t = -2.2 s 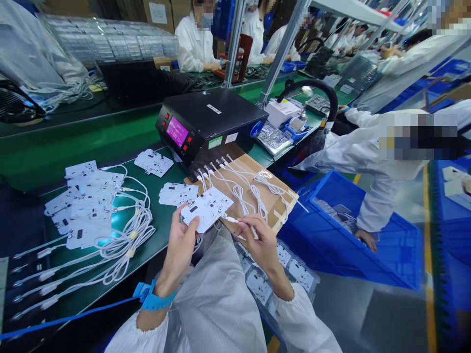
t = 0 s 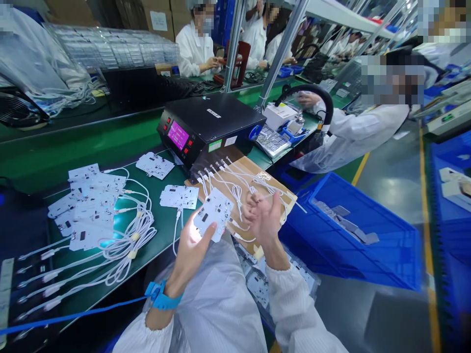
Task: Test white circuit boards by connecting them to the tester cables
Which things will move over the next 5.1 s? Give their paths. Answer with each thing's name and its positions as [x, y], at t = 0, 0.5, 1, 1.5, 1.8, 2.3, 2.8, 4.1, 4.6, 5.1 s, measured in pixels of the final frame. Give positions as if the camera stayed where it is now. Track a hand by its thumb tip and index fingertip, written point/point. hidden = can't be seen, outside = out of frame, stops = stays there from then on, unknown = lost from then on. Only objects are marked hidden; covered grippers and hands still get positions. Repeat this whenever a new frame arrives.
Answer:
white circuit board: [212, 216] [214, 221] [213, 220] [213, 220] [216, 219] [229, 212] [233, 210] [250, 218] stops
white circuit board: [150, 163] [150, 163] [150, 163] [150, 163] [150, 163] [150, 163] [150, 163] hidden [141, 145] [202, 203]
white circuit board: [161, 169] [161, 169] [161, 169] [161, 169] [161, 169] [161, 169] [161, 169] [161, 169] [150, 156] [213, 199]
left hand: [217, 219]/[208, 206] [223, 218]/[216, 207] [225, 220]/[218, 205] [225, 221]/[219, 205] [225, 219]/[220, 205] [225, 216]/[221, 202] [214, 215]/[216, 202] unknown
right hand: [275, 187]/[257, 202] [222, 202]/[216, 198] [224, 202]/[221, 203] [224, 202]/[220, 203] [222, 201]/[218, 202] [238, 240]/[233, 228] [238, 232]/[233, 224] [257, 229]/[255, 219] [253, 236]/[247, 223] [277, 248]/[266, 245]

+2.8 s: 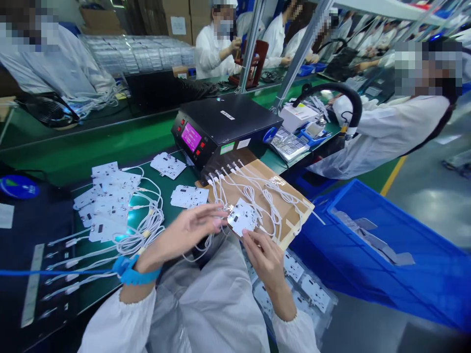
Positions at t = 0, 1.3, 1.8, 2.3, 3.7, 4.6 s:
white circuit board: [242, 218] [261, 228] stops
white circuit board: [163, 163] hidden [156, 146] [215, 209] [245, 198] [252, 199]
white circuit board: [174, 169] [174, 169] [163, 156] [220, 203] [244, 200] hidden
white tester cable: hidden [261, 248] hidden hidden [266, 234] [264, 228]
right hand: [247, 239]/[241, 230] [267, 237]/[265, 226] [263, 244]/[256, 229] [289, 260]/[276, 254] [264, 236]/[263, 232] [269, 232]/[263, 228]

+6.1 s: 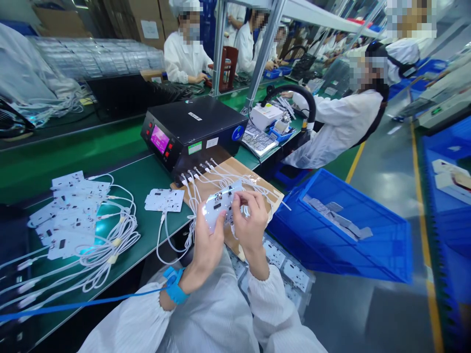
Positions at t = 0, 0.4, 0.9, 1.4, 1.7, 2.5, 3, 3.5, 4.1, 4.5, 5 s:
white circuit board: [223, 204] [224, 205] [224, 203] [243, 198] [231, 222] [238, 241] stops
white circuit board: hidden hidden hidden [214, 197] [196, 190] [225, 201] [230, 204] [231, 203] [227, 203] [226, 208] [225, 209]
white tester cable: hidden hidden [238, 224] [258, 212] [252, 229] hidden hidden hidden hidden hidden hidden
white tester cable: hidden hidden hidden hidden hidden [260, 216] [269, 221] [259, 211] [251, 209] stops
left hand: [224, 208]/[217, 197] [228, 209]/[219, 197] [223, 202]/[213, 196] [217, 197]/[208, 191] [190, 193]/[173, 188] [230, 204]/[217, 196] [233, 203]/[219, 193] [233, 203]/[218, 195] [231, 205]/[215, 194] [234, 210]/[213, 191] [233, 212]/[215, 193]
right hand: [238, 197]/[233, 195] [239, 197]/[233, 195] [239, 225]/[241, 217] [257, 218]/[255, 218] [254, 230]/[250, 227] [274, 230]/[271, 219] [271, 214]/[272, 215] [262, 210]/[258, 208] [255, 209]/[253, 208] [254, 210]/[254, 209] [251, 210]/[250, 209]

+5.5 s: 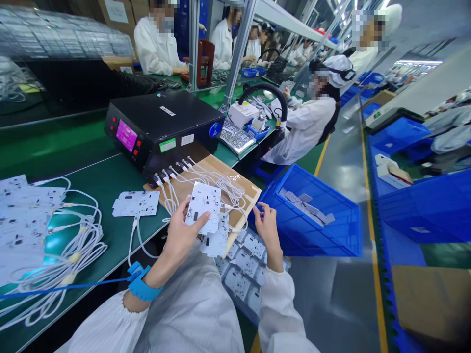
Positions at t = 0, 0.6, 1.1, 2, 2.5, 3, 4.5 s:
white circuit board: [204, 208] [212, 213] [209, 215] [211, 214] [210, 213] [211, 210] [244, 202]
left hand: [213, 209]/[201, 198] [221, 211]/[214, 198] [222, 211]/[216, 197] [224, 211]/[222, 197] [222, 212]/[221, 198] [223, 210]/[224, 199] [154, 159]/[143, 143]
right hand: [255, 206]/[257, 207] [227, 186]/[221, 185] [214, 196]/[213, 194] [219, 197]/[215, 195] [218, 197]/[212, 200] [218, 198]/[212, 198] [253, 217]/[248, 206]

